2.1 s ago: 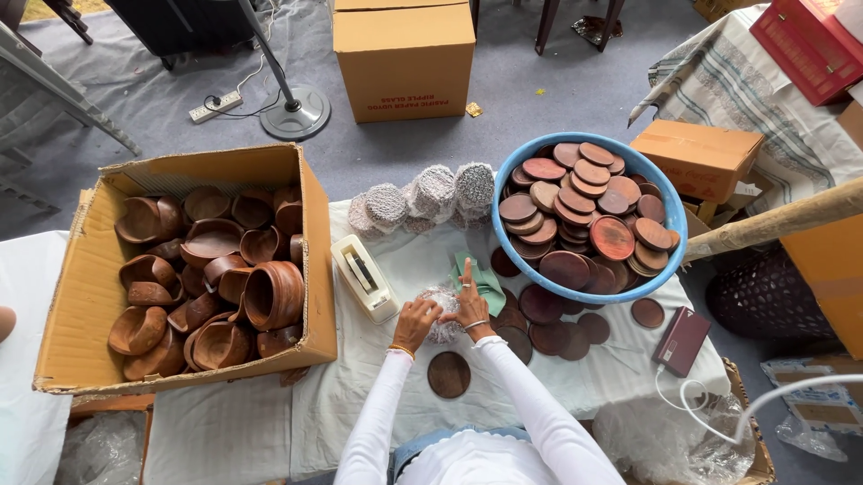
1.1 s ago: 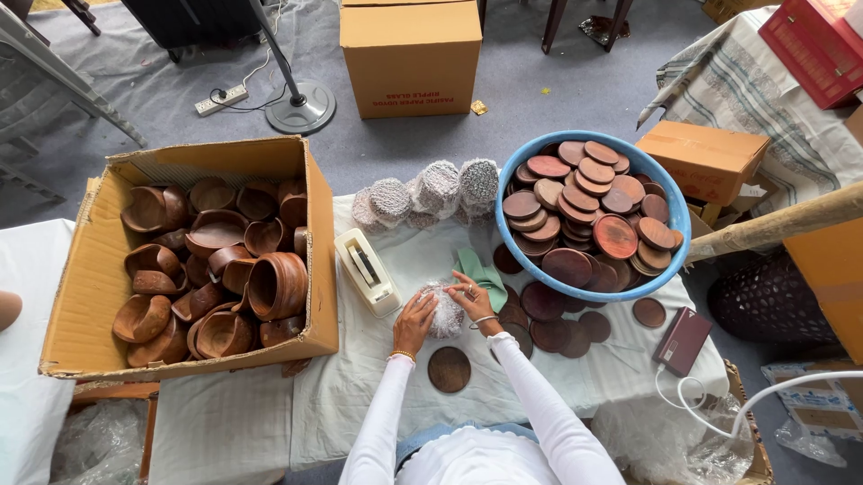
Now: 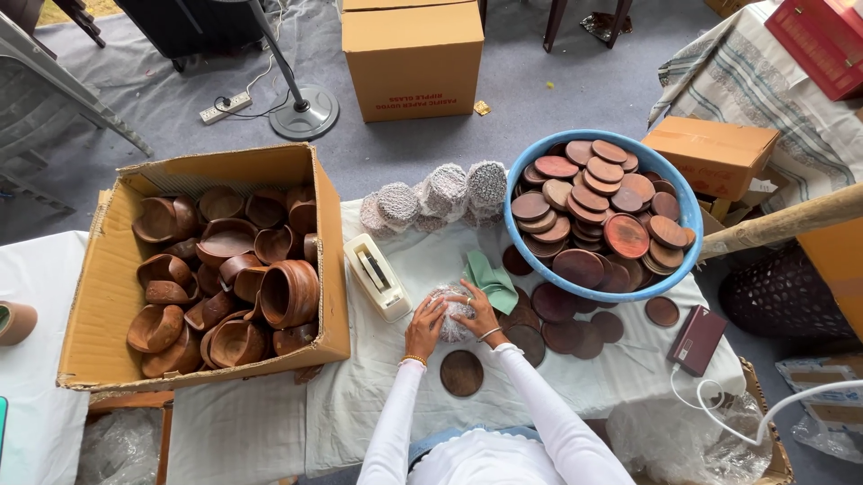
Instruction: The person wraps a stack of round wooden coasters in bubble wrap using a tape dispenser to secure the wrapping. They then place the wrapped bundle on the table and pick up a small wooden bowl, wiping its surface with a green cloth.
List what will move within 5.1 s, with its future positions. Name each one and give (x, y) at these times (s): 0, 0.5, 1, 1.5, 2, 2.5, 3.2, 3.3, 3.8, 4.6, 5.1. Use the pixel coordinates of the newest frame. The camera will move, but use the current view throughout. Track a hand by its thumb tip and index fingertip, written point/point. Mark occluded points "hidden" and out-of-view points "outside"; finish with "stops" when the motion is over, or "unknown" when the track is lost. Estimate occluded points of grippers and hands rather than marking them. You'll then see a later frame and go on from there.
left hand: (444, 315)/(448, 302) (446, 315)/(446, 299) (445, 315)/(443, 295) (445, 315)/(443, 296) (446, 317)/(444, 297) (433, 319)/(424, 301) (445, 337)/(438, 330) (444, 337)/(439, 327) (442, 338)/(440, 325) (440, 329)/(436, 313) (440, 329)/(434, 313)
right hand: (451, 316)/(451, 293) (454, 303)/(457, 298) (457, 315)/(457, 313) (451, 310)/(464, 291) (452, 297)/(472, 287) (473, 274)/(478, 276) (392, 293)/(398, 298) (393, 295)/(398, 301) (405, 313)/(414, 314) (436, 311)/(440, 307) (441, 313)/(438, 297)

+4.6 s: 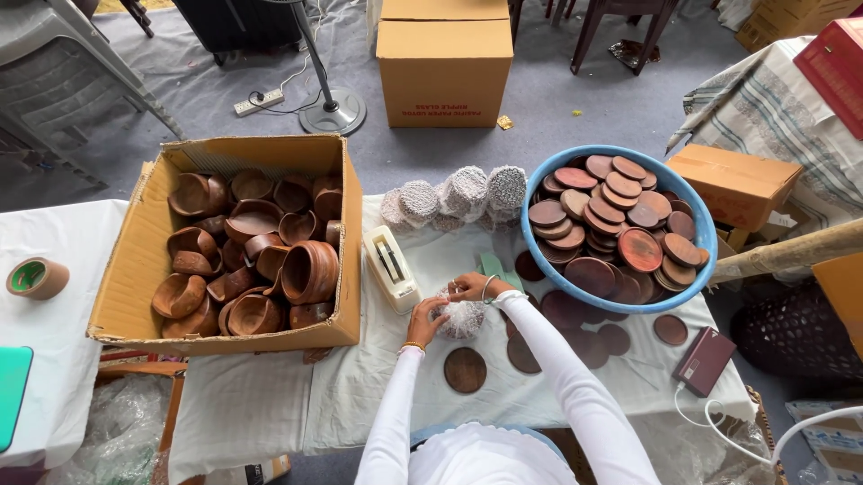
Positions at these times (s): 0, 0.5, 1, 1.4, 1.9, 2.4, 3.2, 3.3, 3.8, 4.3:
left hand: (450, 317)/(447, 301) (451, 317)/(446, 301) (440, 295)/(441, 291) (443, 289)/(446, 289) (449, 295)/(449, 297) (449, 289)/(455, 295) (453, 300)/(449, 301) (451, 304)/(445, 301) (447, 299)/(442, 293) (444, 297)/(440, 290)
right hand: (448, 298)/(452, 295) (452, 302)/(450, 287) (460, 273)/(437, 272) (474, 284)/(447, 282) (466, 304)/(457, 285) (484, 282)/(457, 296) (462, 301)/(458, 292) (459, 306)/(460, 294) (450, 303)/(460, 293) (449, 307)/(475, 282)

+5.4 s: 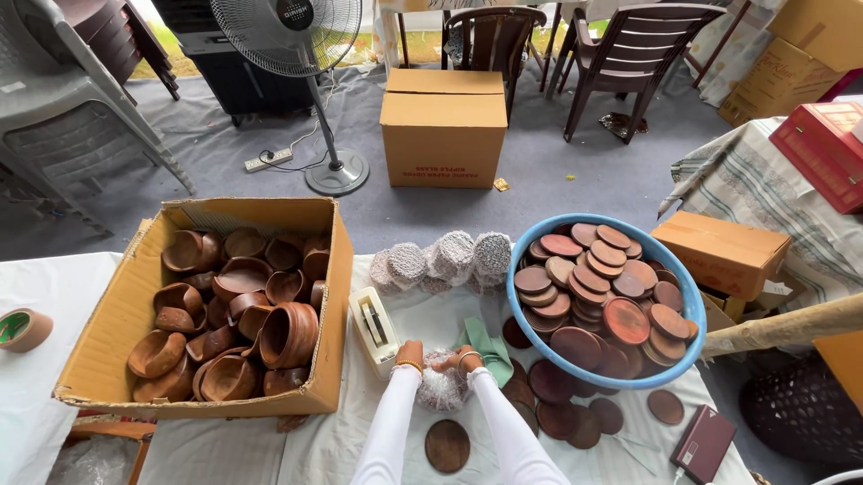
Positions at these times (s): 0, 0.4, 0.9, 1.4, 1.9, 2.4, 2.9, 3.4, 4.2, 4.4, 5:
bubble-wrapped coaster stack: (441, 385) (440, 386) (436, 362) (450, 338) (441, 344) (442, 329) (466, 313) (431, 333) (470, 340) (467, 348) (454, 358)
green cloth: (488, 349) (488, 349) (488, 349) (488, 349) (482, 331) (501, 340) (518, 366) (536, 380) stops
left hand: (423, 362)/(418, 351) (415, 353)/(415, 354) (413, 373)/(398, 365) (432, 352)/(439, 348) (435, 357)/(438, 343) (438, 330)/(439, 323) (461, 317)/(458, 318) (427, 340)/(410, 344) (459, 339)/(444, 335) (440, 308)/(431, 306) (400, 245)/(372, 250)
right hand: (432, 365)/(459, 353) (429, 371)/(455, 367) (427, 376)/(454, 346) (448, 372)/(443, 361) (472, 358)/(487, 329) (513, 365)/(508, 356) (503, 374)/(507, 366) (497, 323)/(488, 306) (487, 345)/(486, 345) (481, 351)/(478, 353) (465, 366)/(479, 363)

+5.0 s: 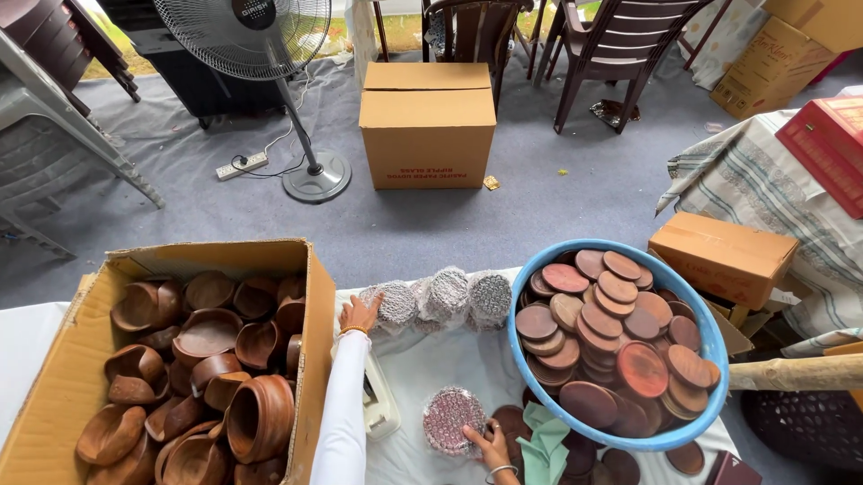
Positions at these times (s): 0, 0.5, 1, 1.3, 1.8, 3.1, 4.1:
bubble-wrapped coaster stack: (454, 420) (450, 419) (451, 421) (418, 349) (399, 301) hidden (395, 335)
bubble-wrapped bundle: (394, 303) (394, 303) (393, 309) (369, 280) (354, 278) (409, 296) (399, 317)
left hand: (385, 294)/(354, 296) (387, 296)/(355, 301) (396, 337)/(390, 282) (382, 307)/(352, 260) (371, 303)/(338, 252) (425, 324)/(405, 265) outside/(470, 457)
right hand: (467, 428)/(482, 417) (465, 428)/(480, 417) (465, 423)/(480, 416) (436, 357)/(439, 353) (403, 303)/(416, 306) (456, 414)/(453, 415) (511, 457)/(520, 429)

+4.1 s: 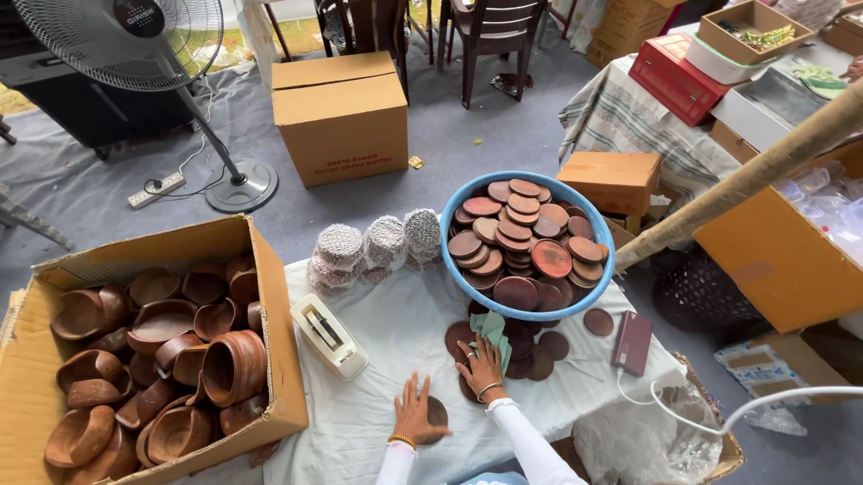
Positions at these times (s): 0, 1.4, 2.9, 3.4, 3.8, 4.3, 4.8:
green cloth: (491, 337) (491, 337) (471, 338) (409, 361) (385, 335) (393, 347) (404, 342)
small wooden bowl: (233, 368) (233, 368) (426, 365) (417, 362) (403, 363) (413, 367) (402, 368)
dark round wooden coaster: (429, 419) (440, 392) (459, 398) stops
left hand: (451, 424)/(422, 370) (416, 390)/(406, 368) (422, 367)/(417, 363) (405, 360)/(405, 357) (401, 362)/(400, 351) (404, 364)/(402, 354) (395, 369)/(393, 354)
right hand: (456, 363)/(459, 339) (425, 399)/(415, 372) (488, 345)/(491, 337) (417, 366)/(419, 345) (399, 343)/(407, 324) (403, 341)/(392, 335) (397, 363)/(393, 342)

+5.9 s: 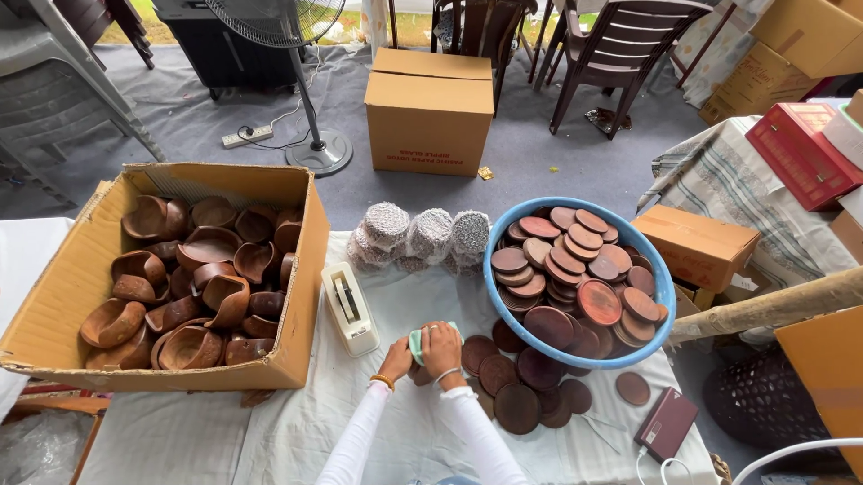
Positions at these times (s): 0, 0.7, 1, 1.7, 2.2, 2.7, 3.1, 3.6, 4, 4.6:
green cloth: (421, 345) (414, 338) (425, 331) (417, 342) (439, 339) (409, 349) (449, 347) (437, 348) (431, 343) (419, 363)
small wooden bowl: (423, 368) (422, 362) (422, 360) (427, 360) (426, 356) (419, 367) (426, 365) (424, 357) (427, 359) (418, 345)
left hand: (414, 339)/(418, 338) (416, 342)/(417, 338) (402, 341)/(412, 341) (410, 330)/(404, 319) (400, 329)/(403, 317) (406, 337)/(410, 328) (396, 338)/(409, 337) (418, 325)/(413, 321) (417, 336)/(418, 329) (406, 314)/(416, 319)
right hand: (425, 330)/(426, 327) (417, 326)/(420, 322) (429, 319)/(428, 327) (418, 324)/(426, 328) (439, 321)/(432, 330) (406, 330)/(416, 331) (447, 328)/(437, 336) (440, 349)/(446, 343) (439, 344)/(445, 344) (425, 360)/(432, 345)

